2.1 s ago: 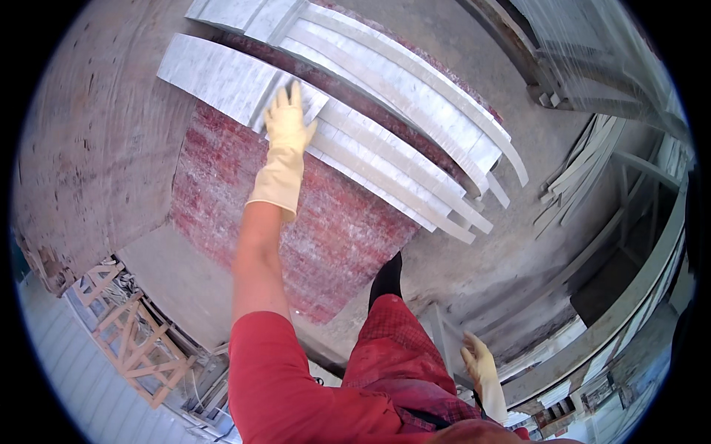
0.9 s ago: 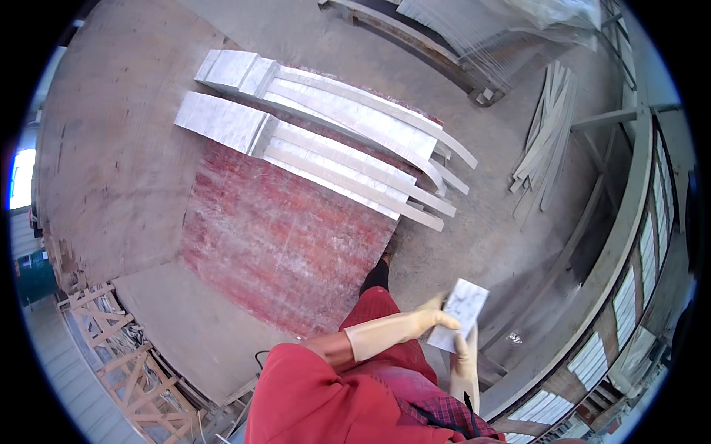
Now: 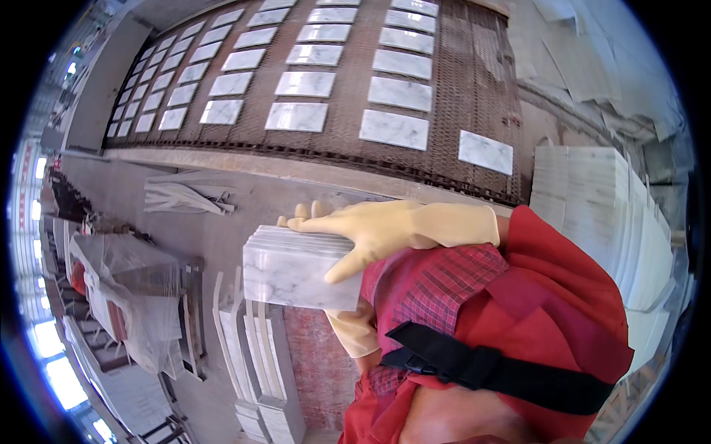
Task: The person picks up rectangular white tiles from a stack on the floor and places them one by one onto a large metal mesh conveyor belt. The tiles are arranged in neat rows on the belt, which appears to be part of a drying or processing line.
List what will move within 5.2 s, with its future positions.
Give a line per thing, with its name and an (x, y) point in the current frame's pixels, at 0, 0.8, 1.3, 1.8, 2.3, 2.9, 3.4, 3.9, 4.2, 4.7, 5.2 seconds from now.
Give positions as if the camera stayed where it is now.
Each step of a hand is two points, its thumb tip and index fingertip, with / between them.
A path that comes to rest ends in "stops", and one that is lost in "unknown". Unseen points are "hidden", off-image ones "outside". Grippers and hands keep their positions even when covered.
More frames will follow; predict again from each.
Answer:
stack of white marble tiles: (300, 268) (323, 197) (365, 185) (368, 204) (376, 205) (380, 217) (383, 217) (385, 220) (387, 219) (397, 173) (405, 179)
white marble tile: hidden hidden hidden (477, 100) (476, 116) stops
left hand: (303, 278)/(306, 219) (313, 216)/(327, 193) (336, 194)/(356, 168) (336, 200)/(351, 175) (349, 199)/(358, 176) (349, 214)/(358, 188) (357, 213)/(361, 192) (359, 216)/(364, 194) (361, 213)/(365, 193) (381, 168)/(390, 163) (414, 172)/(396, 172)
right hand: (337, 283)/(300, 225) (347, 228)/(316, 160) (395, 188)/(360, 143) (484, 131)/(476, 86) (487, 137)/(465, 100) (483, 140)/(460, 98) (484, 110)/(464, 75) (482, 88)/(469, 57) (479, 84)/(466, 56) (426, 204)/(403, 156) (431, 205)/(414, 159)

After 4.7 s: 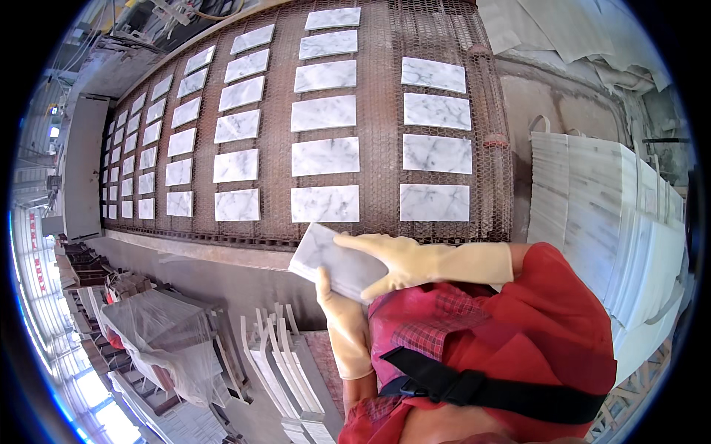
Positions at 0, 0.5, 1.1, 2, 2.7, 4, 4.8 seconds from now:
stack of white marble tiles: (337, 263) (351, 261) (349, 287) (355, 290) (361, 289) (368, 299) (368, 295)
white marble tile: hidden hidden (409, 77) (423, 53) (417, 49) (424, 47) (424, 47)
left hand: (316, 267)/(337, 238) (354, 258)/(346, 245) (333, 283)/(349, 261) (338, 287)/(354, 270) (345, 284)/(356, 265) (351, 299)/(365, 271) (362, 291)/(365, 269)
right hand: (366, 299)/(342, 240) (377, 291)/(361, 229) (426, 110)/(414, 60) (437, 41)/(413, 12) (427, 57)/(421, 36) (438, 92)/(422, 69) (408, 176)/(387, 146)

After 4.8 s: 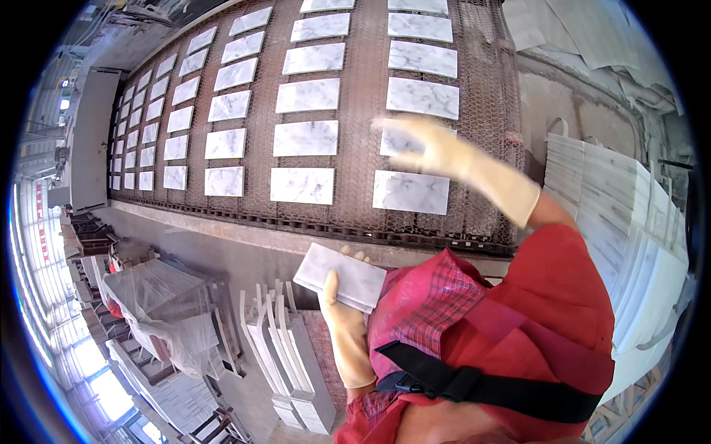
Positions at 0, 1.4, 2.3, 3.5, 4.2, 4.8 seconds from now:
stack of white marble tiles: (341, 277) (469, 177) (513, 201) hidden hidden hidden
left hand: (332, 273)/(343, 251) (332, 249)/(327, 227) unknown
right hand: (392, 159)/(374, 126) (466, 206)/(468, 140) (526, 220)/(516, 176) (530, 174)/(522, 139) (542, 168)/(549, 145) (527, 175)/(517, 134)

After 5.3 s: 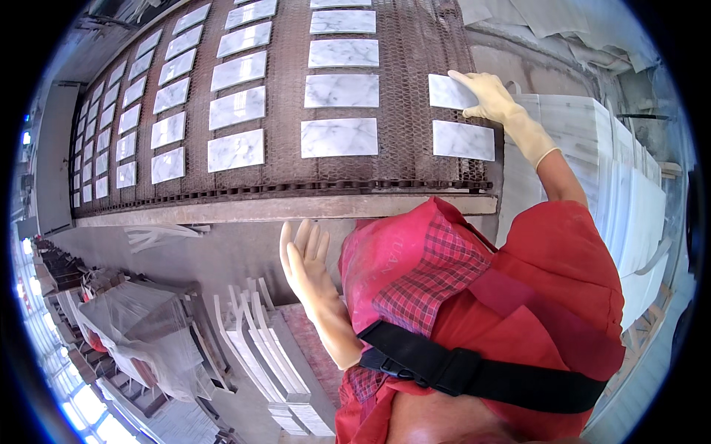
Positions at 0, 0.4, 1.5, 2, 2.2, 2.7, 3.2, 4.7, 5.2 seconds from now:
white marble tile: (463, 141) (456, 140) (440, 141) (439, 143) (436, 145) (431, 146) (343, 198) stops
left hand: (286, 244)/(287, 224) (292, 240)/(293, 221) (266, 281)/(262, 260) (284, 328)/(284, 312) (275, 327)/(279, 312) (271, 303)/(275, 287) unknown
right hand: (469, 112)/(451, 72) (468, 156)/(448, 119) (466, 150)/(435, 114) (466, 151)/(434, 116) (465, 150)/(435, 117) (465, 144)/(436, 115) (388, 317)/(412, 286) (242, 319)/(238, 314) (216, 321)/(218, 311)

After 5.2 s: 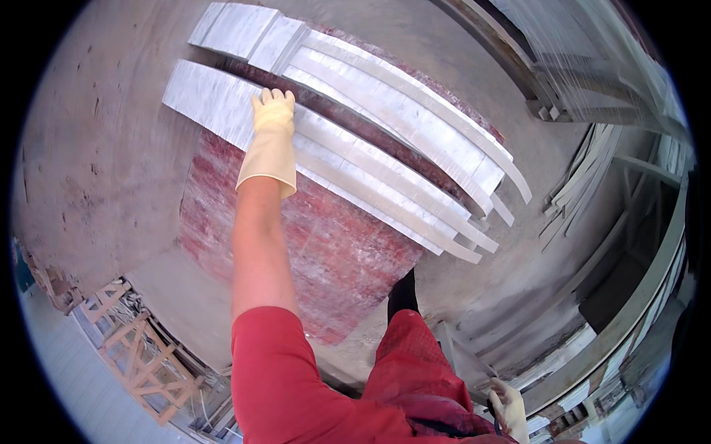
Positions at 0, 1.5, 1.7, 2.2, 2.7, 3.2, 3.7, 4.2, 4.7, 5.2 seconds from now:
stack of white marble tiles: (271, 118) (431, 322) (500, 411) outside outside outside outside outside outside outside
left hand: (282, 123)/(286, 93) (437, 328)/(436, 295) (497, 409)/(511, 358) outside outside outside outside outside outside outside
right hand: (493, 392)/(495, 380) (479, 378)/(487, 356) (490, 431)/(508, 376) outside outside outside outside outside outside outside

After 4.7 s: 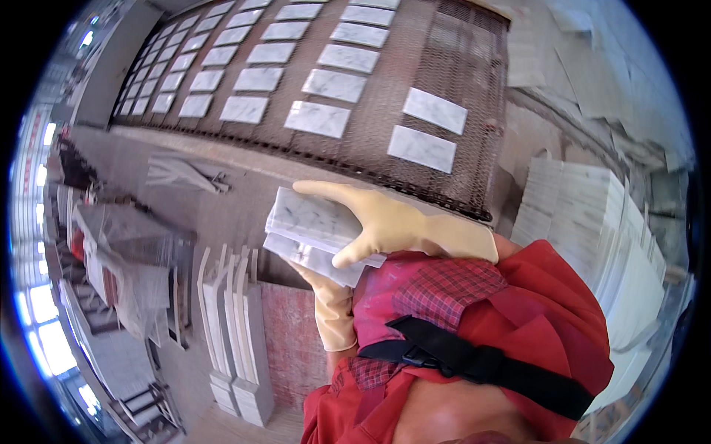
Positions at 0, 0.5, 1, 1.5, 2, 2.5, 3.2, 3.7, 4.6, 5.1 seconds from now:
white marble tile: (434, 111) (434, 111) (434, 111) (434, 111) (434, 111) (434, 111) (434, 111) (418, 111) stops
stack of white marble tiles: (317, 233) (327, 232) (330, 233) (335, 232) (345, 230) (347, 225) (354, 219) (358, 227) (327, 218) (289, 253)
white marble tile: hidden (443, 131) (436, 81) stops
left hand: (288, 242)/(295, 203) (302, 227)/(323, 192) (310, 220)/(325, 197) (311, 221)/(324, 196) (309, 226)/(336, 189) (313, 221)/(336, 188) (324, 213)/(347, 182) (331, 218)/(349, 192) (308, 243)/(313, 208) (252, 257)/(274, 215)
right hand: (345, 264)/(303, 187) (436, 153)/(429, 107) (449, 109)/(434, 63) (441, 105)/(417, 65) (446, 77)/(427, 43) (445, 58)/(434, 30) (440, 128)/(429, 99) (431, 142)/(416, 112) (346, 255)/(318, 202) (313, 267)/(287, 202)

